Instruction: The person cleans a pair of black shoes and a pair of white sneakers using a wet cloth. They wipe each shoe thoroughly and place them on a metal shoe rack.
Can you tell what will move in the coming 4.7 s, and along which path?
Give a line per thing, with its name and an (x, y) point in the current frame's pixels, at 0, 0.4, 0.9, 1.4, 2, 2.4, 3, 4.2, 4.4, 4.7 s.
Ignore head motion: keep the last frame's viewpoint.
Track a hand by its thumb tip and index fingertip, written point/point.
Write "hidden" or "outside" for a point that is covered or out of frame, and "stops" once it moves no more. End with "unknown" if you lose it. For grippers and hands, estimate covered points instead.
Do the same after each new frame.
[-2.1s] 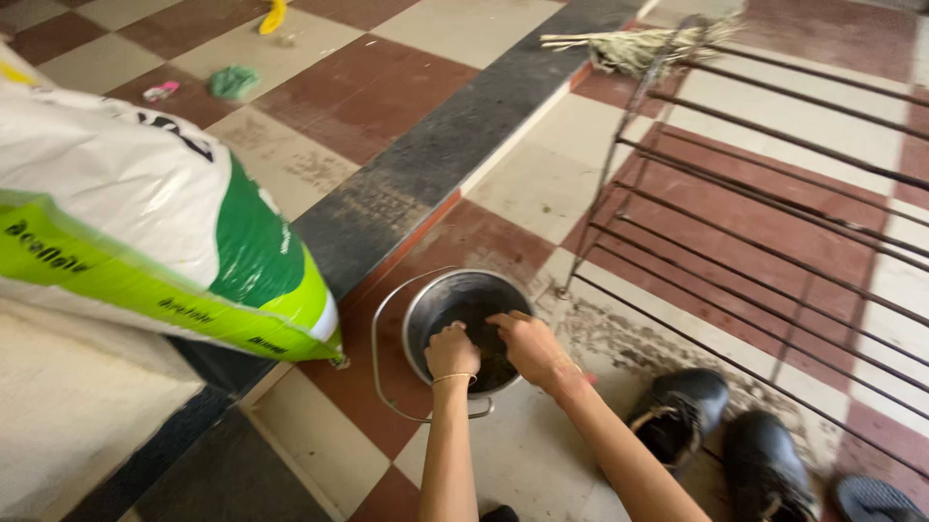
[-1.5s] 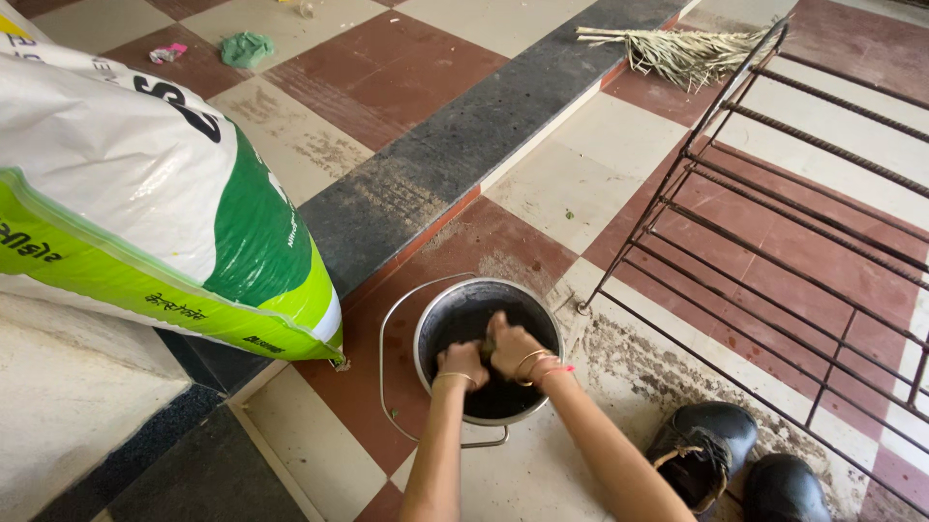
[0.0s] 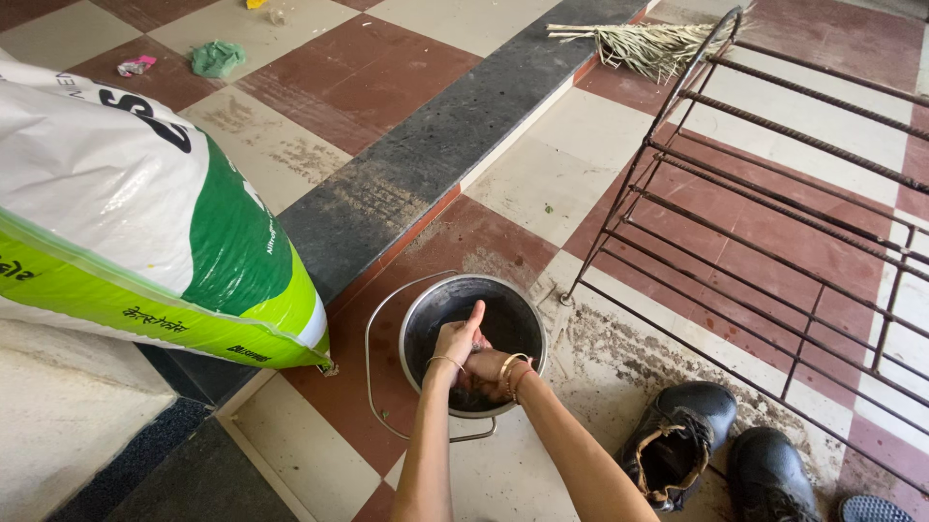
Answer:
olive-yellow cloth: hidden hidden hidden (496, 335) (812, 495) (778, 507) (689, 405) (655, 407) (718, 425) (680, 429)
black lace-up shoe: (676, 441) (676, 441) (676, 441) (676, 441) (676, 441) (676, 441) (645, 441) (624, 447) (641, 441) (637, 438)
left hand: (480, 303)/(474, 342) (464, 307)/(471, 346) (443, 313)/(458, 348) (507, 312)/(491, 336) (816, 470)/(777, 471) (711, 496)/(673, 391) (611, 477)/(639, 449) (603, 492)/(626, 468) (605, 478)/(626, 445) (607, 485)/(603, 437)
right hand: (465, 379)/(477, 377) (467, 378)/(474, 376) (467, 378)/(474, 376) (474, 374)/(513, 350) (850, 504)/(827, 488) (809, 510)/(779, 491) (674, 428)/(700, 400) (683, 434)/(656, 407) (717, 455)/(714, 425) (695, 462)/(672, 423)

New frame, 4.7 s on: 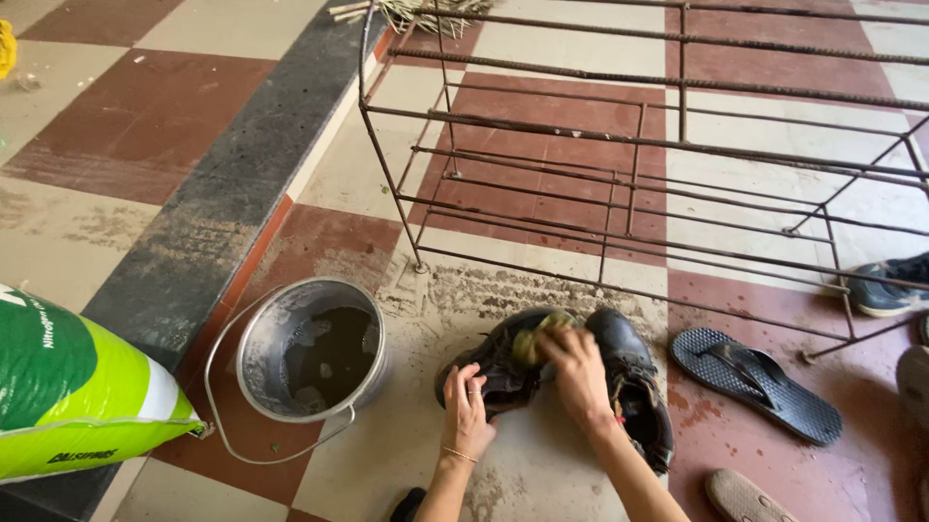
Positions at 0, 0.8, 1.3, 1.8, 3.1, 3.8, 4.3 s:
olive-yellow cloth: (537, 339) (557, 329) (565, 329) (555, 352) (559, 317) (550, 319) (608, 364)
black lace-up shoe: (504, 362) (504, 363) (507, 361) (506, 358) (506, 356) (510, 357) (496, 346)
black lace-up shoe: (631, 386) (631, 386) (631, 386) (631, 386) (631, 386) (631, 386) (672, 394)
left hand: (498, 413)/(477, 374) (486, 414)/(479, 368) (495, 415)/(502, 366) (497, 413)/(501, 371) (490, 406)/(504, 369) (500, 389)/(497, 354) (482, 369)/(467, 340)
right hand: (557, 361)/(529, 337) (565, 353)/(543, 338) (580, 355)/(561, 324) (570, 365)/(557, 346) (550, 326)/(558, 311) (553, 335)/(560, 320) (617, 356)/(624, 350)

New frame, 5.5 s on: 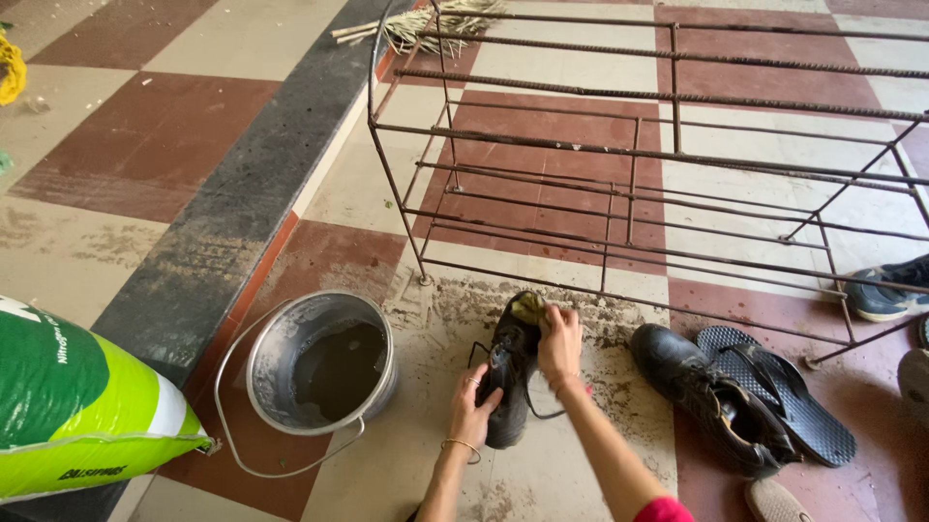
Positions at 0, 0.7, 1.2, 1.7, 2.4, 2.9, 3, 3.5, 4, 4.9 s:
olive-yellow cloth: (530, 309) (500, 342) (483, 385) (489, 368) (508, 339) (567, 398) (566, 385) (539, 432) (614, 361) (565, 321)
black lace-up shoe: (509, 370) (499, 370) (502, 348) (506, 346) (513, 358) (522, 360) (523, 359) (520, 358) (537, 348) (555, 363)
left hand: (498, 392)/(485, 365) (488, 391)/(469, 366) (489, 385)/(477, 356) (498, 383)/(484, 359) (513, 379)/(499, 352) (514, 378)/(498, 349) (513, 405)/(511, 361) (495, 414)/(499, 394) (543, 369)/(539, 357) (580, 370)/(589, 351)
right hand: (544, 318)/(540, 307) (519, 355)/(519, 351) (504, 404)/(500, 389) (509, 386)/(506, 372) (536, 345)/(528, 326) (575, 394)/(569, 374) (586, 366)/(575, 355) (547, 402)/(545, 399) (609, 375)/(630, 349) (564, 325)/(573, 313)

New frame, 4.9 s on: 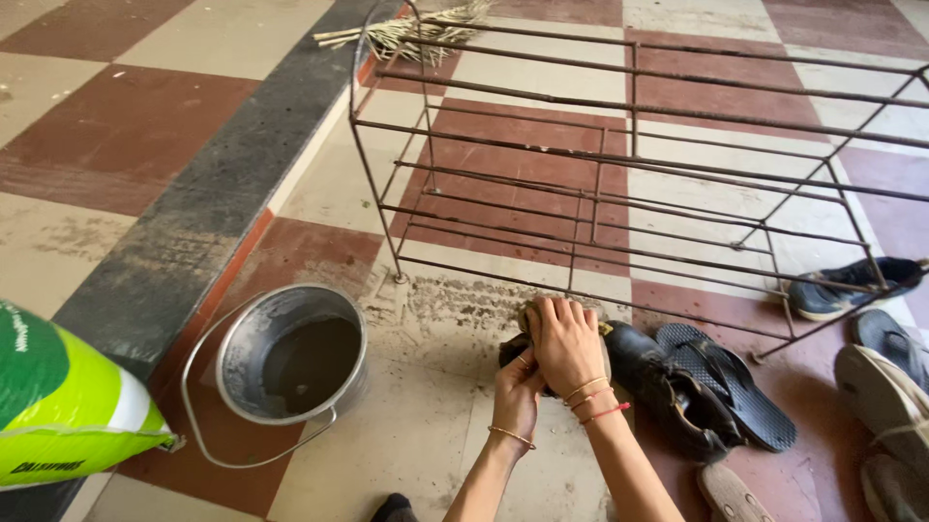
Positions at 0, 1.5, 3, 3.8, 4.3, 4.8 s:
olive-yellow cloth: (531, 313) (521, 363) (539, 360) (560, 335) (558, 369) (543, 350)
black lace-up shoe: (523, 355) (491, 321) (496, 319) (502, 340) (462, 341) (486, 345)
left hand: (547, 361)/(555, 343) (464, 329)/(469, 320) (467, 326)/(465, 314) (484, 336)/(493, 333) (498, 387)/(491, 384) (484, 391)/(467, 398)
right hand: (530, 317)/(539, 306) (527, 386)/(529, 357) (538, 380)/(551, 345) (567, 369)/(578, 332) (566, 368)/(565, 346) (548, 356)/(546, 332)

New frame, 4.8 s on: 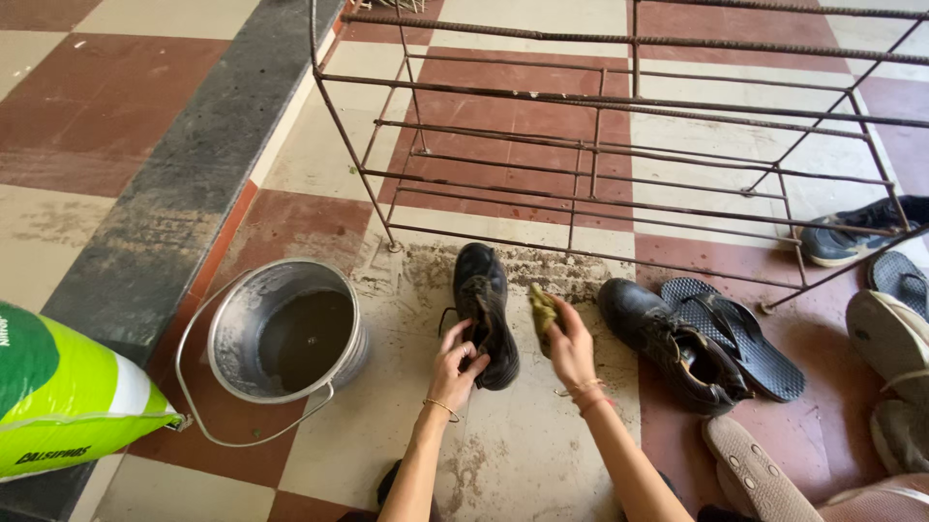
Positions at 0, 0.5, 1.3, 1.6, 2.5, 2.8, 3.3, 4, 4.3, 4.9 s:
olive-yellow cloth: (543, 316) (481, 375) (513, 291) (498, 300) (526, 374) (509, 277) (544, 309) (645, 359) (575, 346) (493, 356)
black lace-up shoe: (485, 313) (481, 307) (482, 315) (481, 323) (477, 328) (480, 338) (496, 336) (448, 322) (436, 322) (431, 341)
black lace-up shoe: (671, 345) (671, 345) (671, 345) (671, 345) (671, 345) (671, 345) (671, 345) (648, 340) (590, 343) (577, 338)
left hand: (485, 358)/(468, 366) (462, 350)/(455, 361) (464, 354)/(465, 347) (462, 355)/(461, 351) (471, 361)/(470, 369) (485, 366)/(480, 357) (481, 370)/(480, 355) (417, 354)/(413, 366) (410, 353)/(402, 360) (470, 318)/(484, 316)
right hand: (548, 321)/(546, 298) (497, 384)/(487, 364) (519, 301)/(518, 296) (499, 312)/(508, 301) (532, 353)/(510, 351) (514, 284)/(512, 267) (556, 295)/(538, 298) (628, 353)/(664, 362) (556, 335)/(583, 352) (530, 352)/(563, 357)

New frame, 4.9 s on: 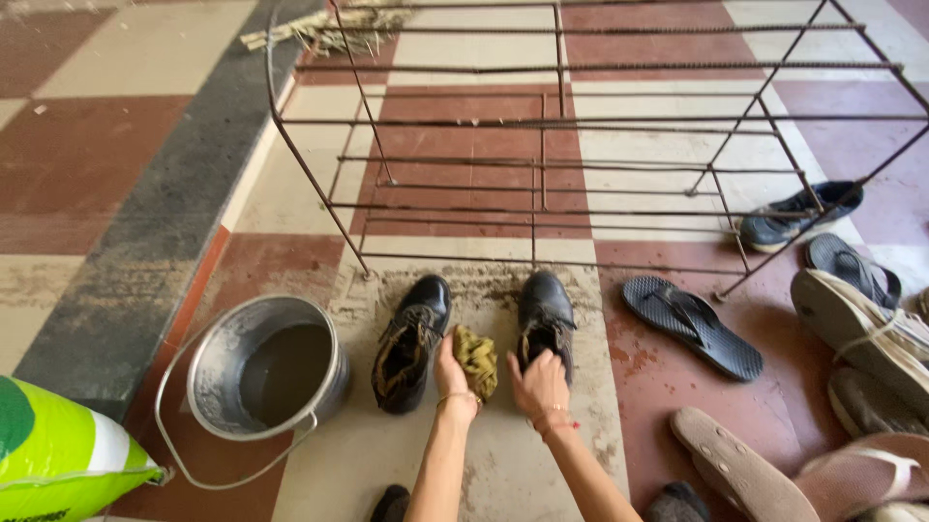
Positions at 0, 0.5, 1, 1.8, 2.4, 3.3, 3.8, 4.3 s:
olive-yellow cloth: (475, 361) (458, 360) (462, 362) (457, 352) (455, 362) (463, 367) (457, 369) (495, 349)
black lace-up shoe: (544, 331) (532, 334) (538, 348) (552, 335) (535, 354) (537, 371) (526, 379) (520, 347)
left hand: (449, 327)/(462, 323) (428, 328)/(446, 326) (431, 330)/(449, 330) (427, 324)/(449, 325) (425, 331)/(445, 331) (433, 334)/(457, 334) (426, 335)/(448, 331) (466, 325)/(494, 323)
right hand: (510, 354)/(543, 356) (524, 372)/(531, 354) (533, 393)/(529, 376) (591, 357)/(566, 340) (522, 382)/(525, 371) (576, 357)/(552, 356) (541, 351)/(538, 357) (515, 343)/(515, 328)

